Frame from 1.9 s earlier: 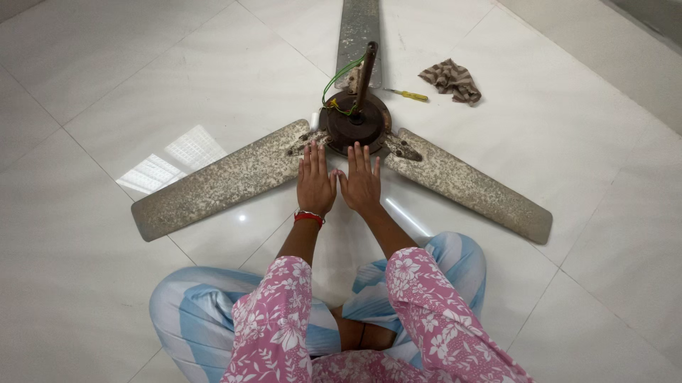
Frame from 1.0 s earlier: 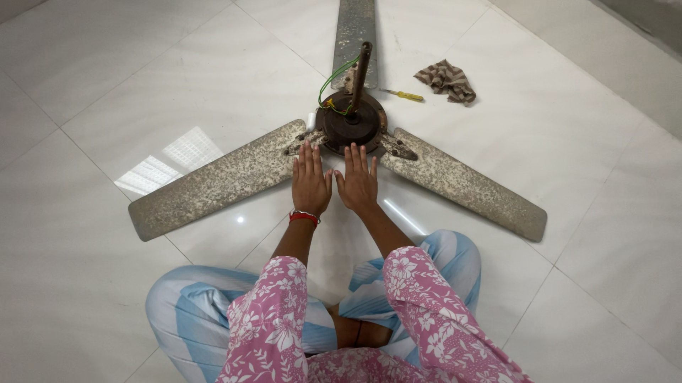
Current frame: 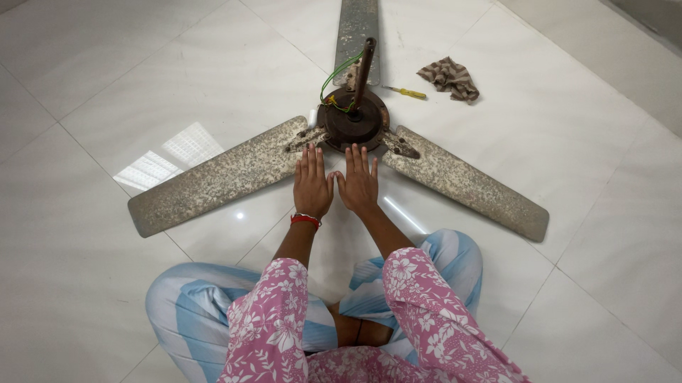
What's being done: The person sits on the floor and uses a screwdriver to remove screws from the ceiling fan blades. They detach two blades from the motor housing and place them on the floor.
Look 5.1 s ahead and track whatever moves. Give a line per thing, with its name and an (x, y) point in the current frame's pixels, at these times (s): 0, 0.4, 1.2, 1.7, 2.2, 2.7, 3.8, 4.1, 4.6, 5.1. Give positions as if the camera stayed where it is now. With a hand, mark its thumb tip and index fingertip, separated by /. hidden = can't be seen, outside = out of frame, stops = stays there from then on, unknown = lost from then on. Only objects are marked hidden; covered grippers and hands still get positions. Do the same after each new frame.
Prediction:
left hand: (331, 171)/(317, 149) (328, 175)/(315, 152) (297, 154)/(282, 130) (308, 169)/(286, 129) stops
right hand: (337, 172)/(350, 148) (340, 177)/(354, 154) (327, 140)/(333, 123) (322, 138)/(331, 135) (323, 134)/(326, 133) (321, 134)/(329, 133) (328, 131)/(325, 132) (321, 135)/(323, 131) stops

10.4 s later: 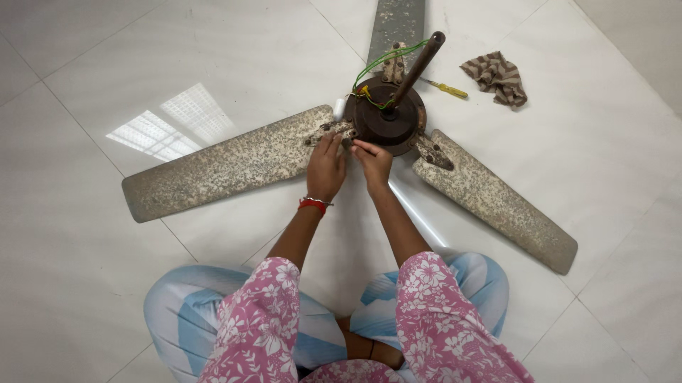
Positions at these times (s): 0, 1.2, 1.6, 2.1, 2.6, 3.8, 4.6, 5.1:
small dark screw: (353, 143) (389, 200) (388, 200) (385, 200) stops
left hand: (342, 153)/(340, 133) (383, 195)/(381, 197) (369, 180)/(361, 174) (340, 142)/(333, 115) (346, 141)/(336, 120) (345, 143)/(337, 120) (364, 146)/(368, 115) (431, 137)/(441, 106)
right hand: (355, 147)/(355, 140) (384, 196)/(386, 196) (378, 184)/(387, 178) (350, 142)/(351, 124) (347, 121)/(352, 122) (344, 123)/(351, 123) (367, 141)/(375, 117) (466, 126)/(490, 96)

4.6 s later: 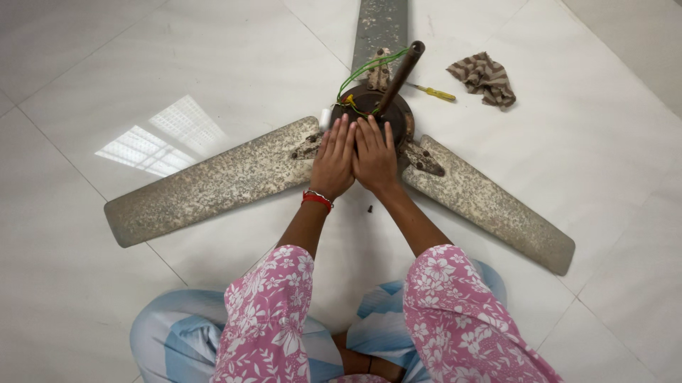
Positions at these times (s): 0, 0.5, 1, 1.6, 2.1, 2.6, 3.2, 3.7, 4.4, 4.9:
yellow-handled screwdriver: (434, 93) (434, 93) (434, 93) (434, 93) (445, 93) (466, 106) (382, 104) (344, 88) stops
left hand: (348, 151)/(350, 121) (414, 140)/(422, 110) (447, 126)/(449, 88) (432, 116)/(436, 93) (435, 112)/(436, 106) (446, 118)/(449, 112) (379, 111)/(380, 101) (344, 91)/(341, 85) stops
right hand: (351, 146)/(358, 123) (446, 129)/(468, 99) (459, 109)/(485, 73) (449, 107)/(448, 88) (458, 108)/(456, 100) (464, 111)/(464, 102) (379, 108)/(383, 94) (342, 87)/(345, 74) (339, 88)/(337, 75) (339, 87)/(338, 73)

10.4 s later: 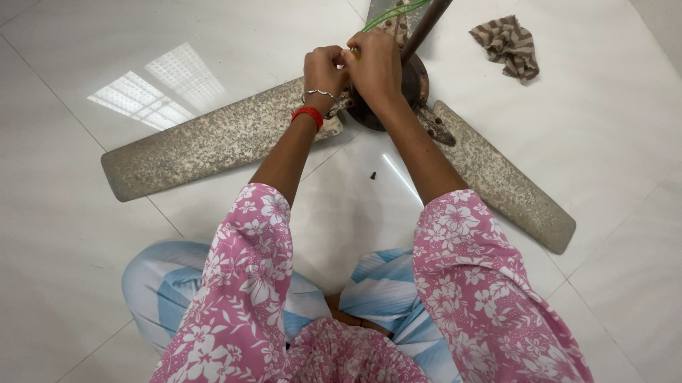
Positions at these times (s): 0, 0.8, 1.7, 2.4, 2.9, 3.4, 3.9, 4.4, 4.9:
yellow-handled screwdriver: (353, 54) (355, 57) (356, 58) (362, 158) (351, 161) stops
left hand: (350, 61)/(348, 60) (355, 60)/(354, 49) (356, 63)/(356, 54) (363, 160)/(363, 158) (357, 162)/(360, 153) (340, 116)/(330, 89) (329, 111)/(332, 88) stops
right hand: (346, 54)/(352, 44) (352, 58)/(352, 46) (358, 58)/(350, 40) (372, 156)/(370, 150) (362, 158)/(360, 146) (340, 98)/(344, 90) (340, 92)/(341, 92) (340, 94)/(342, 93) (340, 92)/(338, 89)

